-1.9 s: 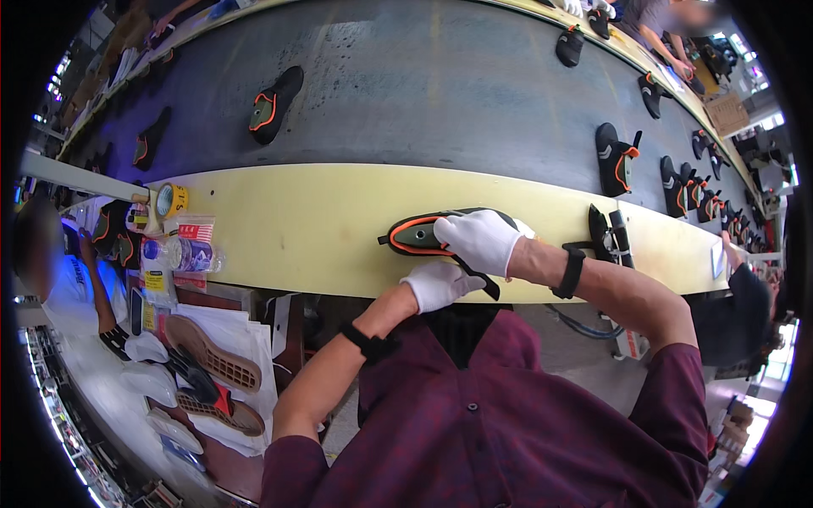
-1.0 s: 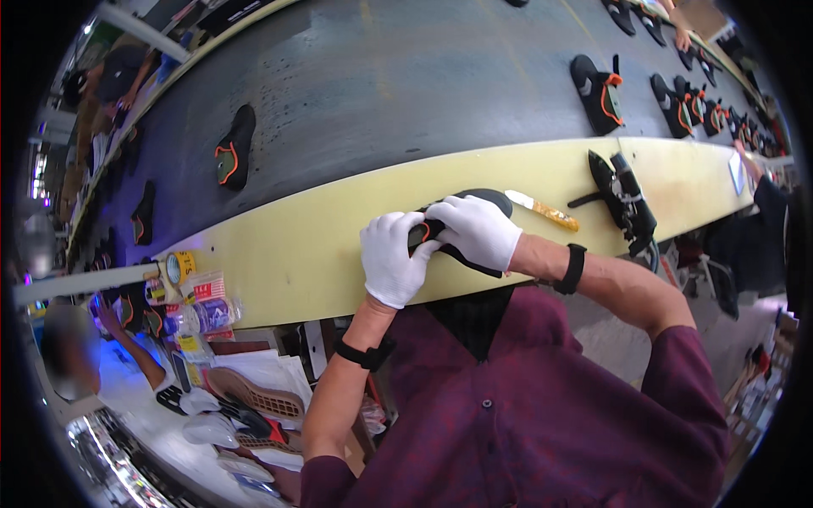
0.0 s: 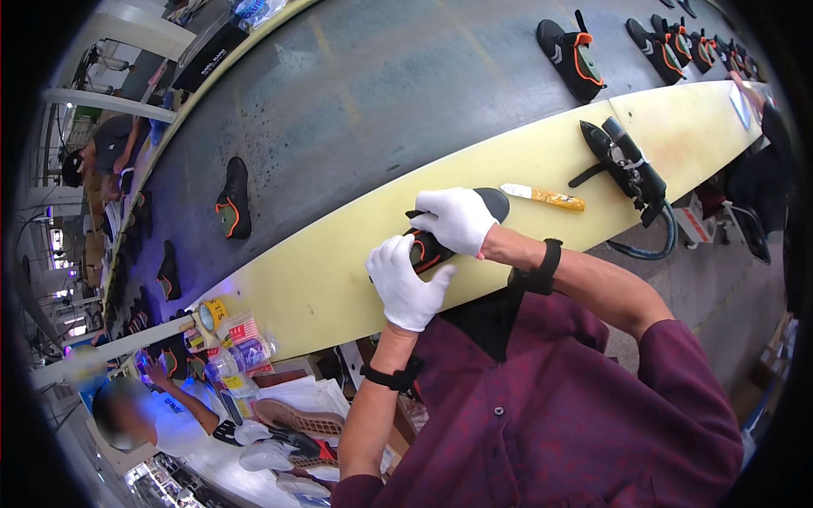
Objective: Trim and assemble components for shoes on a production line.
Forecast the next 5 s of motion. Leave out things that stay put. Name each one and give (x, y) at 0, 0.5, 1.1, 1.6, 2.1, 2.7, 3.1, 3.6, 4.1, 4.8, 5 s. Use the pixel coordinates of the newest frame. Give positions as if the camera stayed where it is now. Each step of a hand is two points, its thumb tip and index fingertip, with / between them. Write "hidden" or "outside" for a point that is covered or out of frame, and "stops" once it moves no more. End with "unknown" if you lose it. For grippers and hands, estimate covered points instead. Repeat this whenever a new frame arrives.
black shoe with orange trim: (442, 232) (442, 230) (445, 233) (436, 233) (468, 223) (555, 165) (589, 167) (448, 246) (306, 176) (256, 173) (256, 173)
black shoe with orange trim: (569, 58) (569, 58) (569, 58) (569, 58) (569, 58) (569, 58) (569, 58) (569, 58) (569, 58) (524, 61) (492, 75)
black handheld iron with hoses: (625, 165) (625, 165) (625, 165) (625, 165) (625, 165) (644, 163) (657, 166) (606, 161) stops
left hand: (445, 257)/(415, 237) (445, 245)/(415, 235) (420, 255)/(382, 232) (415, 270)/(390, 241) (455, 254)/(416, 218) (564, 182)/(515, 150) (582, 181)/(543, 154) (449, 257)/(425, 251) (292, 204)/(315, 207) (370, 236)/(342, 219) (368, 233)/(344, 217)
right hand: (415, 218)/(426, 214) (430, 226)/(425, 218) (442, 221)/(430, 212) (487, 231)/(472, 197) (514, 211)/(503, 178) (629, 140)/(636, 138) (621, 112)/(632, 127) (582, 144)/(591, 132) (580, 123)/(578, 102) (528, 82)/(540, 76) (489, 85)/(503, 80)

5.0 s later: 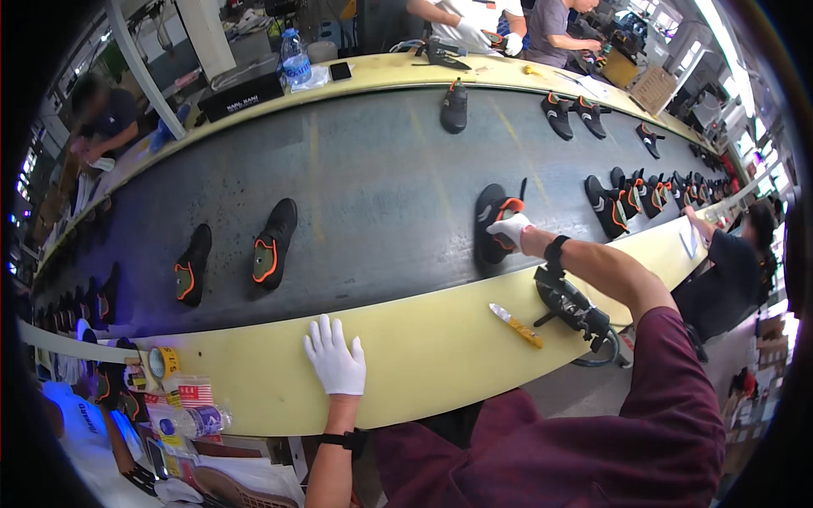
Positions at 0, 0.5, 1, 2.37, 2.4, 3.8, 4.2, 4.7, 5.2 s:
black shoe with orange trim: (495, 224) (430, 332) (429, 352) (445, 367) (446, 367) (447, 356) (448, 360) (444, 365) (441, 367)
yellow-handled knife: (516, 325) (516, 325) (509, 313) (484, 348) (485, 348) (517, 334) (530, 342) stops
left hand: (354, 341)/(335, 321) (454, 382)/(409, 340) (432, 403)/(396, 371) (413, 388)/(400, 356) (413, 389)/(401, 356) (418, 345)/(402, 349) (425, 345)/(409, 352) (404, 334)/(399, 345) (463, 370)/(478, 379)
right hand: (486, 229)/(498, 225) (446, 347)/(440, 333) (515, 336)/(519, 319) (497, 351)/(495, 349) (499, 352)/(496, 350) (519, 340)/(517, 340) (469, 360)/(456, 352) (471, 362)/(440, 362) (469, 367)/(443, 371)

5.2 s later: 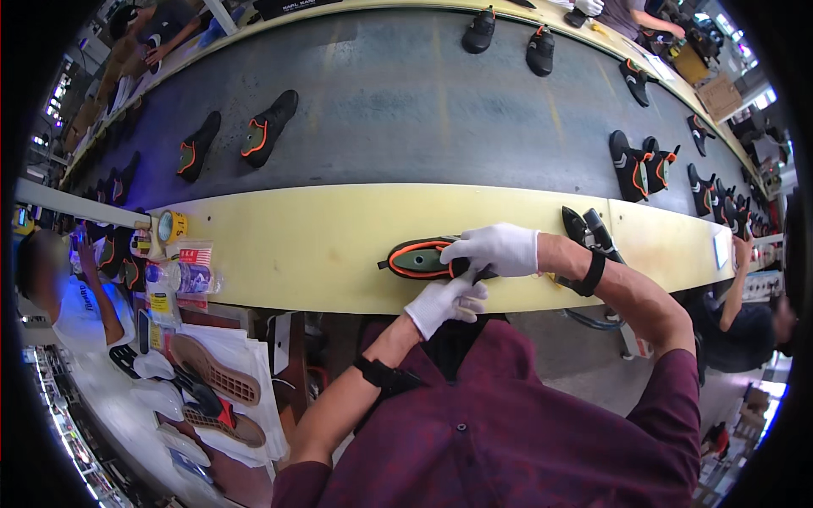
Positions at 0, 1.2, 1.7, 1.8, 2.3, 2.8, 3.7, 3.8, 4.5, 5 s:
black shoe with orange trim: (445, 258) (448, 243) (442, 247) (445, 247) (437, 251) (449, 247) (469, 250) (473, 254) (461, 253) (456, 258)
left hand: (467, 269)/(481, 288) (482, 276)/(473, 279) (467, 278)/(451, 282) (468, 282)/(450, 284) (456, 295)/(448, 282) (414, 275)/(392, 247) (439, 267)/(440, 243) (441, 272)/(443, 248) (444, 280)/(443, 254) (457, 274)/(448, 249)
right hand: (474, 266)/(445, 260) (464, 253)/(464, 243) (458, 255)/(440, 241) (460, 251)/(441, 238) (442, 271)/(441, 258) (456, 254)/(438, 237) (487, 290)/(475, 266) (472, 301)/(460, 276) (465, 272)/(471, 260) (443, 237)/(453, 240)

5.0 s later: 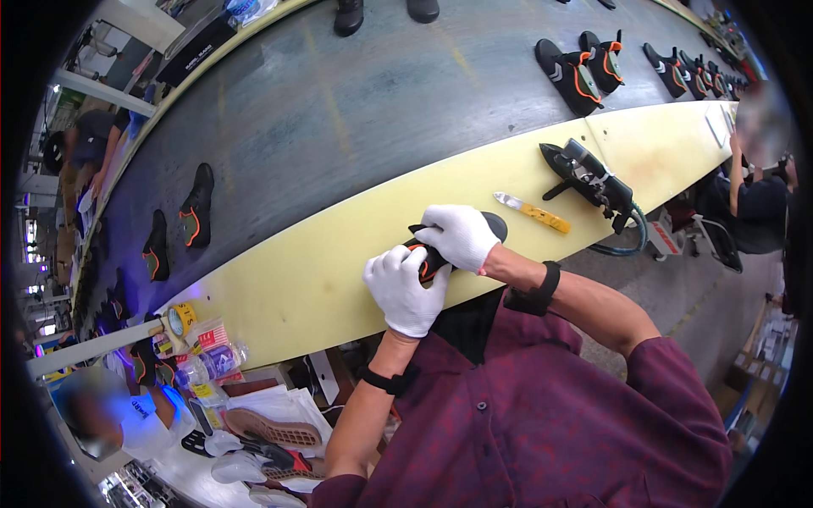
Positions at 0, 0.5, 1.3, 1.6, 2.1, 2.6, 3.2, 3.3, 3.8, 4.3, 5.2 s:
black shoe with orange trim: (438, 250) (438, 245) (435, 247) (434, 250) (434, 251) (421, 249) (481, 213) (496, 208) (517, 196) (416, 264) (260, 179)
black handheld iron with hoses: (588, 177) (588, 177) (573, 170) (571, 170) (589, 181) (589, 181) (580, 181) (580, 186) (612, 204) (576, 182) (590, 182)
left hand: (447, 265)/(424, 248) (437, 255)/(416, 251) (400, 286)/(363, 254) (404, 288)/(371, 249) (405, 297)/(384, 266) (410, 282)/(395, 271) (514, 245)/(472, 203) (529, 240)/(489, 198) (548, 219)/(514, 188) (406, 297)/(372, 284) (273, 219)/(250, 217)
right hand: (418, 234)/(430, 232) (432, 249)/(422, 242) (582, 147)/(583, 130) (567, 159)/(574, 141) (539, 201)/(539, 176) (463, 189)/(461, 208) (561, 167)/(568, 152) (559, 178)/(567, 169) (586, 188)/(599, 169) (550, 180)/(563, 168) (548, 170)/(561, 163)

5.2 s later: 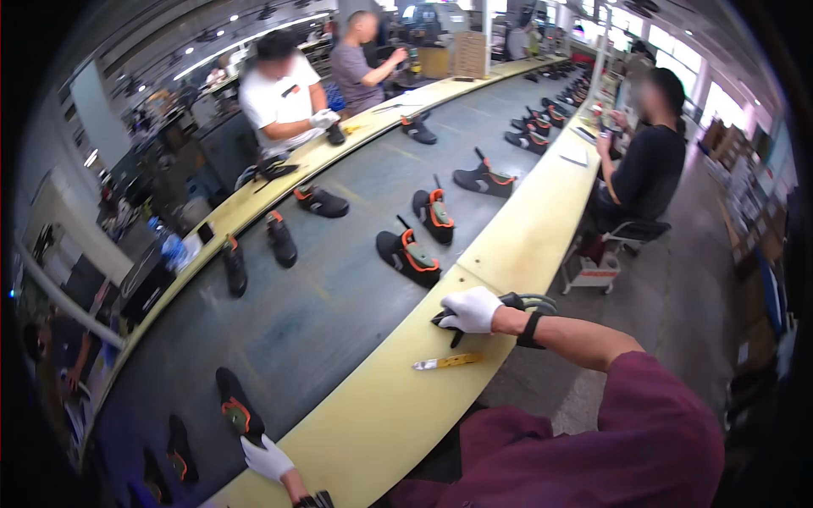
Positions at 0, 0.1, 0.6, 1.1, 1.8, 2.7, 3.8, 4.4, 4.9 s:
left hand: (261, 437)/(242, 438) (279, 434)/(260, 432) (317, 438)/(296, 431) (314, 442)/(295, 435) (325, 433)/(305, 431) (321, 425)/(302, 425) (325, 427)/(305, 424) (323, 438)/(304, 434) (328, 445)/(308, 435)
right hand: (443, 323)/(451, 310) (448, 322)/(457, 310) (440, 323)/(446, 310) (440, 322)/(449, 310) (450, 293)/(448, 282) (344, 335)/(340, 329) (445, 316)/(445, 304) (448, 305)/(450, 294) (438, 324)/(446, 312)

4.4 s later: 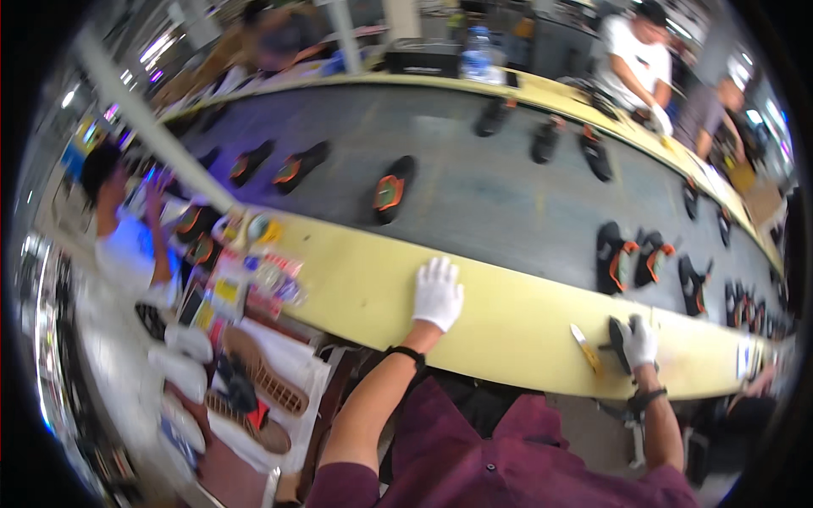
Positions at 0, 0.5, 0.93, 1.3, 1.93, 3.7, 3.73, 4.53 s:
left hand: (459, 286)/(452, 267) (450, 294)/(451, 271) (473, 300)/(474, 275) (470, 312)/(479, 290) (473, 328)/(492, 311) (459, 337)/(478, 313) (458, 338)/(477, 313) unknown
right hand: (623, 325)/(631, 321) (613, 326)/(622, 327) (590, 352)/(603, 343) (517, 360)/(527, 352) (525, 342)/(529, 331) (522, 362)/(528, 347) stops

